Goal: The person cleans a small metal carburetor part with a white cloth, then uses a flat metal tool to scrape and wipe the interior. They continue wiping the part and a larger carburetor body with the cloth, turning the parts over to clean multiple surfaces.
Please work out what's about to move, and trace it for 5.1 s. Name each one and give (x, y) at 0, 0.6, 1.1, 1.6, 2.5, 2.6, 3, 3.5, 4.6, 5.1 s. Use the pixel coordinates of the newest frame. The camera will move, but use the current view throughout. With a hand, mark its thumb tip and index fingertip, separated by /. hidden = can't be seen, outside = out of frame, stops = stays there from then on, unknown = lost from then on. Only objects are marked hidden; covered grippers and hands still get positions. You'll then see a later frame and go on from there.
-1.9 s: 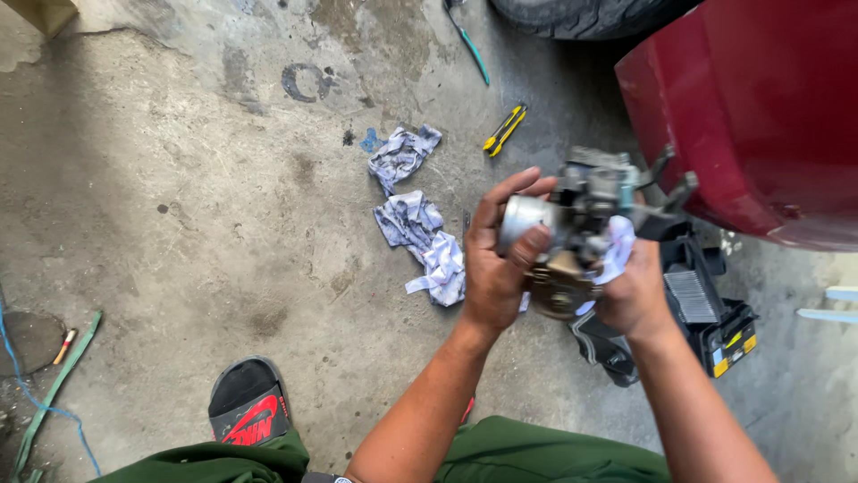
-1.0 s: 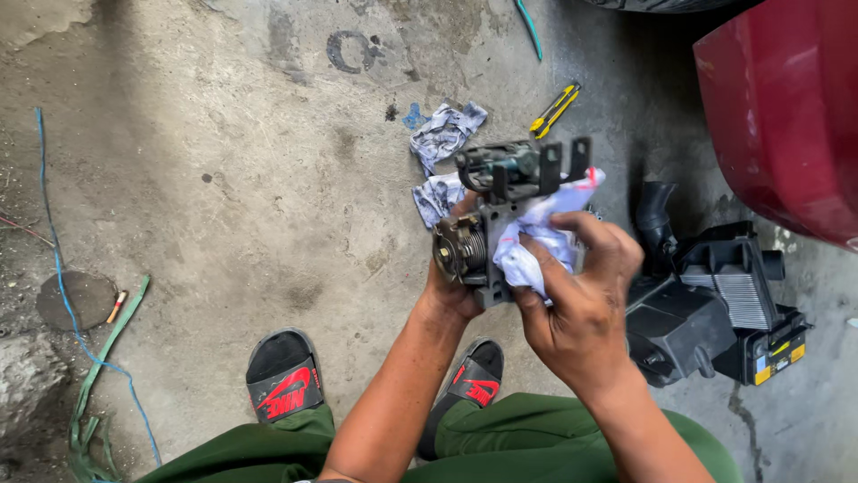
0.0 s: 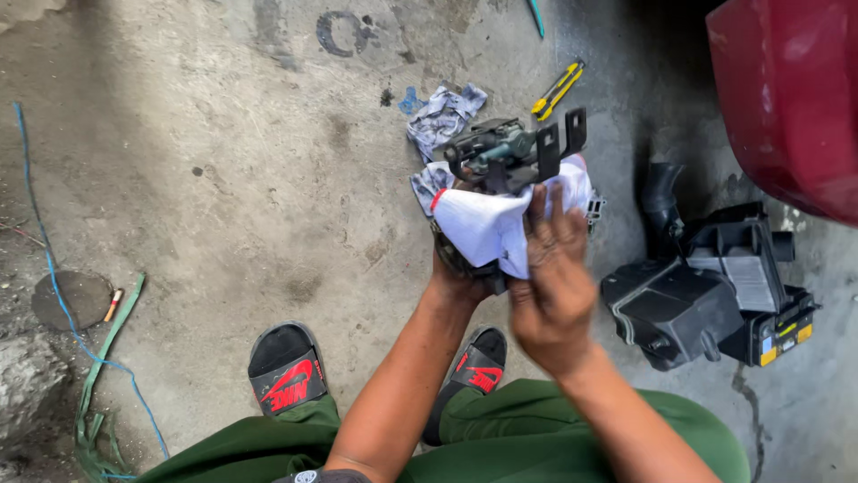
metal carburetor body: (499, 181) (480, 189) (501, 204) (495, 182) (479, 202) (486, 205) (489, 199) (487, 184) (467, 183) (480, 199)
white cloth: (516, 225) (645, 222) (535, 246) (476, 290) (607, 207) (612, 214) (663, 261) (593, 268) (508, 249) (533, 341)
white cloth with red trim: (466, 219) (585, 187) (499, 231) (418, 273) (407, 218) stops
left hand: (446, 197)/(492, 177) (460, 173)/(502, 163) (471, 178)/(486, 156) (448, 162)/(479, 153) (467, 166)/(520, 161) (472, 171)/(525, 165) (450, 171)/(492, 155) (445, 184)/(483, 169) (431, 170)/(442, 152) (429, 176)/(461, 146)
right hand: (531, 252)/(531, 212) (715, 204)/(671, 197) (539, 265)/(538, 241) (512, 288)/(508, 267) (636, 213)/(609, 195) (665, 229)/(629, 211) (743, 247)/(667, 261) (570, 265)/(591, 244) (514, 265)/(512, 235) (536, 292)/(510, 296)

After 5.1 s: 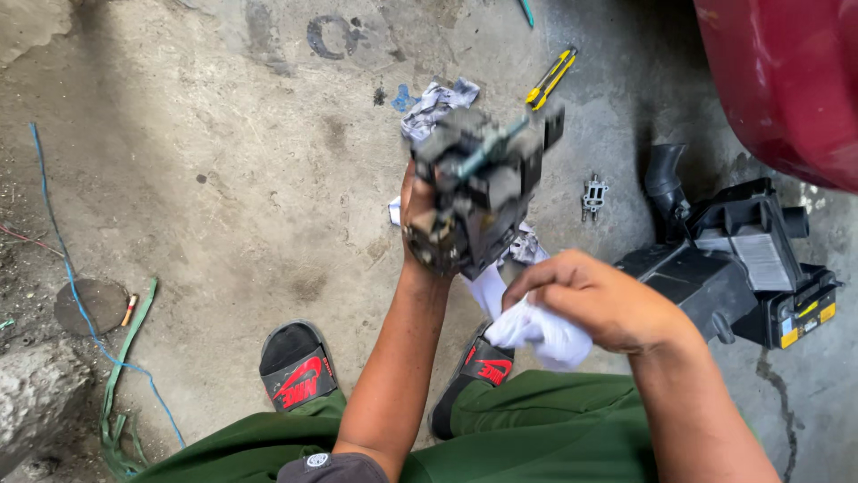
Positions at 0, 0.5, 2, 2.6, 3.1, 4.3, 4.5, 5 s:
metal carburetor body: (476, 190) (481, 200) (522, 182) (562, 174) (490, 214) (494, 205) stops
white cloth: (536, 329) (587, 273) (577, 261) (612, 228) (542, 291) (629, 253) (619, 259) (690, 245)
left hand: (423, 171)/(455, 140) (455, 168)/(516, 160) (473, 174)/(529, 167) (541, 254)/(473, 135) (452, 213)/(470, 118) (468, 240)/(487, 135) (463, 241)/(487, 146) (411, 182)/(544, 169)
right hand: (537, 280)/(511, 286) (601, 283)/(606, 260) (545, 258)/(545, 195) (563, 221)/(600, 172) (505, 288)/(531, 227) (668, 214)/(676, 184) (666, 214)/(646, 201) (786, 204)/(750, 214)

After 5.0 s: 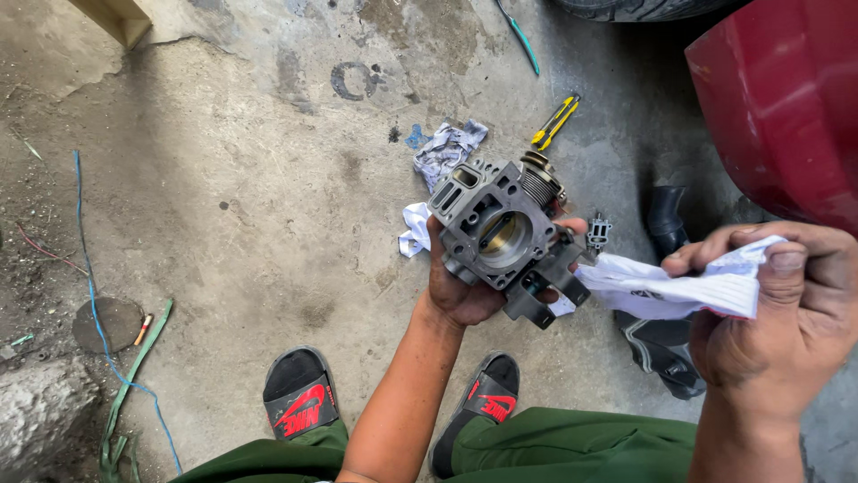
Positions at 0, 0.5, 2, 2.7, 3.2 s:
metal carburetor body: (503, 235) (505, 245) (384, 209) (440, 233) (521, 289)
white cloth: (690, 284) (703, 241) (616, 221) (674, 239) (581, 314)
left hand: (423, 215)/(549, 207) (460, 215)/(567, 227) (351, 194)/(394, 173) (384, 217)/(433, 203) (506, 269)/(525, 270)
right hand: (781, 248)/(748, 256) (781, 240)/(765, 234) (713, 256)/(709, 233) (757, 273)/(782, 241) (592, 330)/(568, 299)

